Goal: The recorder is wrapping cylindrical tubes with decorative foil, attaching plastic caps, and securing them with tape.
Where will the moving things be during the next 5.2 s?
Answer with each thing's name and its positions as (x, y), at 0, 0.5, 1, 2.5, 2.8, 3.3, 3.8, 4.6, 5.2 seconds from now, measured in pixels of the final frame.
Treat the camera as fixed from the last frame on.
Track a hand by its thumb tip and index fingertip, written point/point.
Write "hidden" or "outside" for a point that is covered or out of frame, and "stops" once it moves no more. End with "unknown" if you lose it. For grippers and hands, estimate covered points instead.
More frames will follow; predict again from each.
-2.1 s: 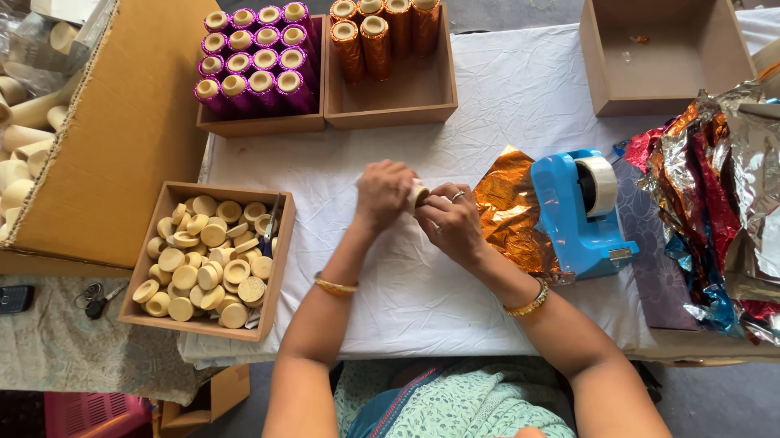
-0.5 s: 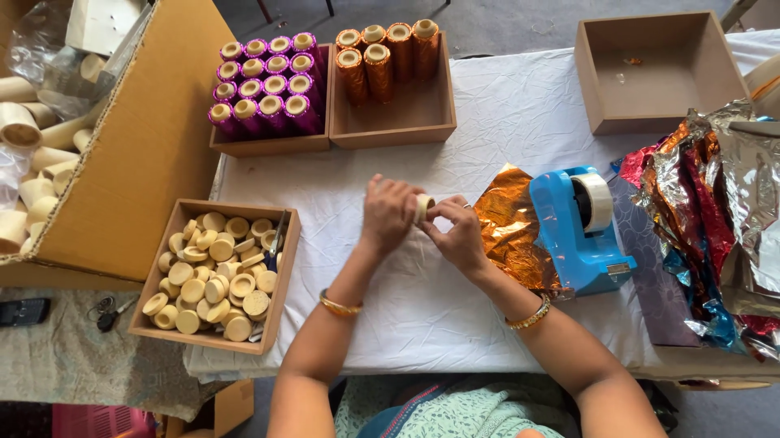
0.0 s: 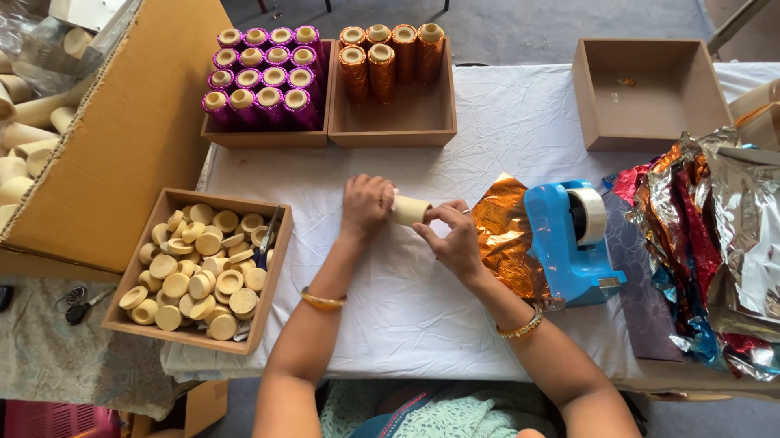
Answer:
small white cloth: (394, 195) (385, 195) hidden hidden (361, 209) (368, 210) hidden hidden hidden
left hand: (391, 186)/(393, 194) (385, 183)/(386, 191) (398, 192)/(399, 203) (392, 196)/(393, 204) (411, 204)/(411, 215) (419, 209)/(421, 212) (398, 195)/(402, 203) (424, 207)/(435, 196) (402, 192)/(403, 196)
right hand: (416, 230)/(422, 222) (417, 230)/(420, 222) (412, 232)/(415, 230) (413, 233)/(418, 223) (408, 239)/(411, 235) (412, 237)/(416, 230) (412, 233)/(417, 223) (418, 231)/(423, 224) (418, 233)/(424, 224)

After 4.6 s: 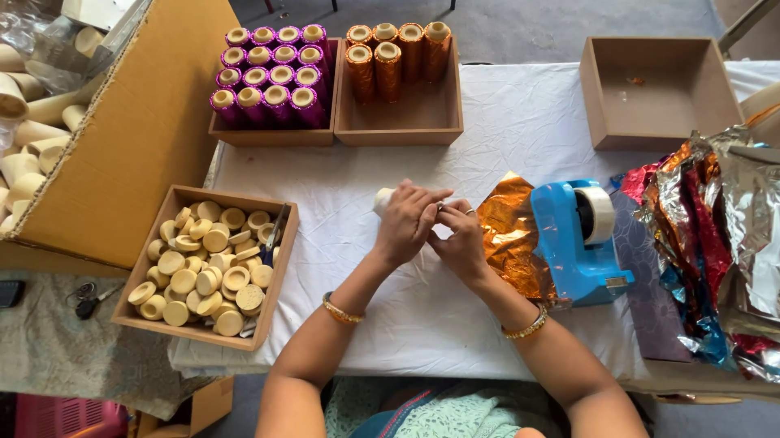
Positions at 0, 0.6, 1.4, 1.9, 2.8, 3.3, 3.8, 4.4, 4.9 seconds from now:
left hand: (431, 202)/(442, 191) (408, 187)/(409, 191) (434, 212)/(437, 214) (410, 191)/(411, 200) (418, 204)/(422, 216) (426, 203)/(428, 209) (397, 184)/(398, 198) (397, 183)/(401, 199) (424, 201)/(421, 215)
right hand: (424, 226)/(428, 219) (423, 228)/(430, 219) (424, 238)/(428, 232) (423, 228)/(430, 219) (411, 239)/(417, 237) (418, 233)/(423, 228) (416, 227)/(423, 216) (419, 230)/(423, 224) (414, 236)/(416, 234)

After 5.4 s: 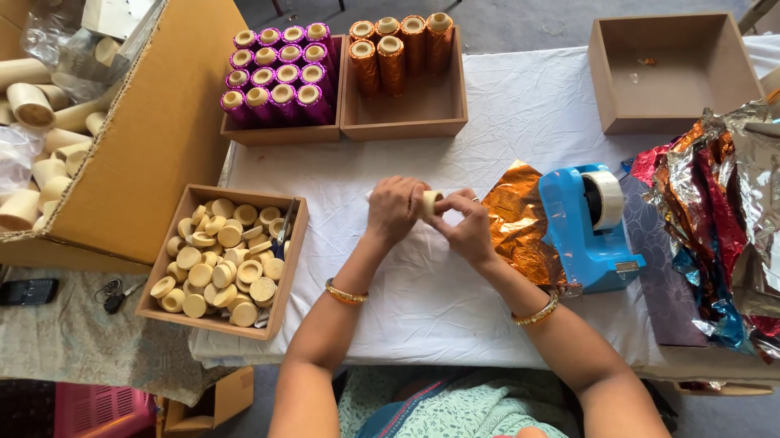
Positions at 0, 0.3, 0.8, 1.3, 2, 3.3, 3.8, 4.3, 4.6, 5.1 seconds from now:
left hand: (420, 185)/(424, 194) (440, 196)/(439, 204) (429, 189)/(433, 186) (409, 175)/(414, 185) (439, 187)/(438, 190) (424, 190)/(421, 199) (410, 179)/(408, 192) (412, 180)/(412, 195) (433, 190)/(427, 199) (414, 184)/(412, 195)

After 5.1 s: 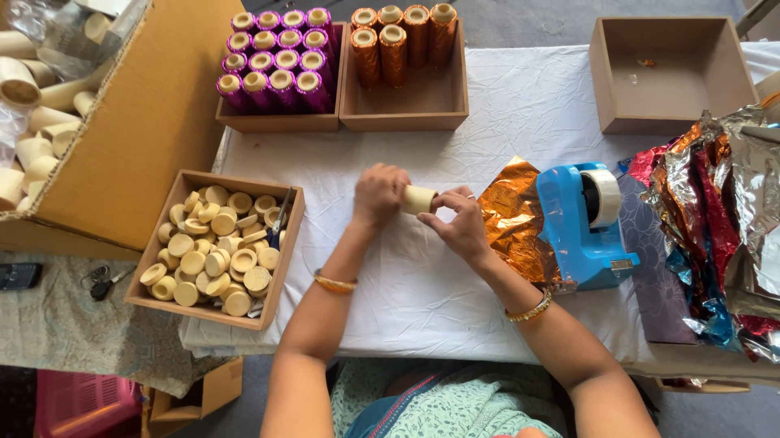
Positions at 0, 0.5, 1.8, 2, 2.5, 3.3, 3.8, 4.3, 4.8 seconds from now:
cream cylindrical tube: (412, 198) (411, 197) (430, 196) (427, 201) (420, 210) (415, 209) (411, 210) stops
small white cloth: hidden hidden (418, 175) (412, 180) (398, 175) (389, 178) (382, 178) stops
left hand: (406, 175)/(405, 187) (405, 167)/(412, 186) (422, 182)/(414, 166) (418, 179)/(415, 171) (399, 169)/(401, 161) (392, 168)/(397, 165) (383, 166)/(388, 163) stops
right hand: (420, 218)/(429, 209) (420, 218)/(427, 213) (423, 211)/(431, 171) (418, 217)/(426, 176) (409, 227)/(411, 183) (406, 231)/(409, 186) stops

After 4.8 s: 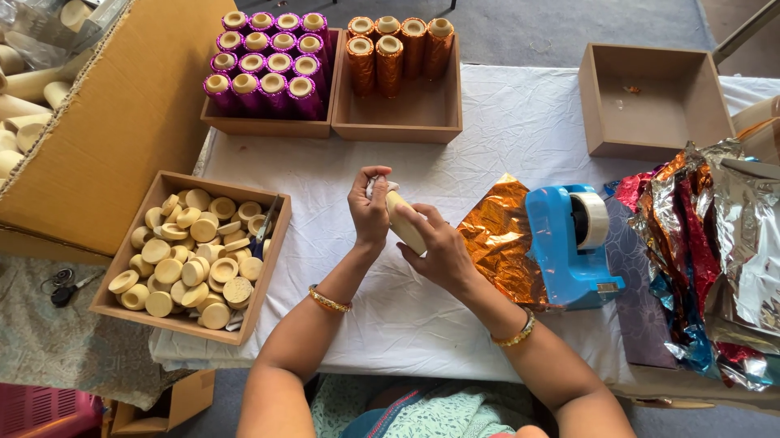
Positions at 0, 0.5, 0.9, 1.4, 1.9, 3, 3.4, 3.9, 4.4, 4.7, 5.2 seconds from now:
cream cylindrical tube: (406, 221) (407, 221) (407, 222) (416, 217) (412, 219) (410, 222) (413, 222) (412, 219) (416, 225) (422, 219) (445, 204)
small white cloth: (379, 187) (380, 188) (382, 187) (390, 184) (387, 187) (380, 185) (382, 186) (380, 187) (385, 191) (406, 186) (389, 184)
left hand: (382, 177)/(388, 173) (382, 177)/(389, 174) (385, 176)/(392, 174) (390, 177)/(396, 169) (388, 177)/(392, 171) (386, 174)/(392, 173) (386, 175)/(394, 173) (385, 177)/(388, 171) (392, 179)/(396, 175) (403, 182)/(407, 175) (357, 163)/(379, 155)
right hand: (399, 245)/(404, 203) (399, 244)/(403, 197) (400, 244)/(407, 200) (414, 231)/(414, 194) (403, 241)/(410, 194) (404, 239)/(407, 195) (411, 231)/(408, 196) (409, 232)/(408, 195) (412, 234)/(407, 194) (416, 236)/(415, 189) (427, 207)/(458, 165)

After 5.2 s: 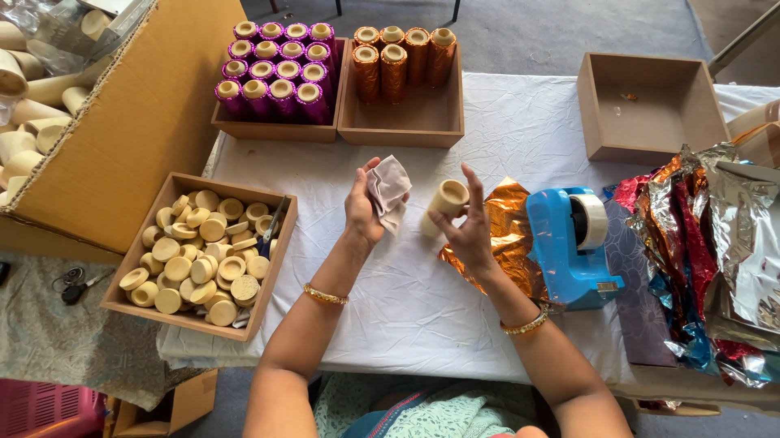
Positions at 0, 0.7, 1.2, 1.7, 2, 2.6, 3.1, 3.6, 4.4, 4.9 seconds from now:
cream cylindrical tube: (444, 208) (418, 207) (418, 204) (420, 202) (417, 201) (422, 204) stops
left hand: (357, 169)/(379, 160) (411, 186)/(418, 195) (410, 180)/(414, 193) (410, 179)/(416, 191) (409, 178)/(414, 189) (415, 180)/(417, 191) (414, 179)/(418, 191) (414, 179)/(418, 189) (412, 180)/(416, 190) (431, 190)/(437, 190)
right hand: (426, 212)/(457, 170) (424, 219)/(436, 210) (511, 430)/(491, 424) outside outside/(346, 432) outside/(398, 433) outside outside (435, 220)/(441, 183) (425, 216)/(430, 201)

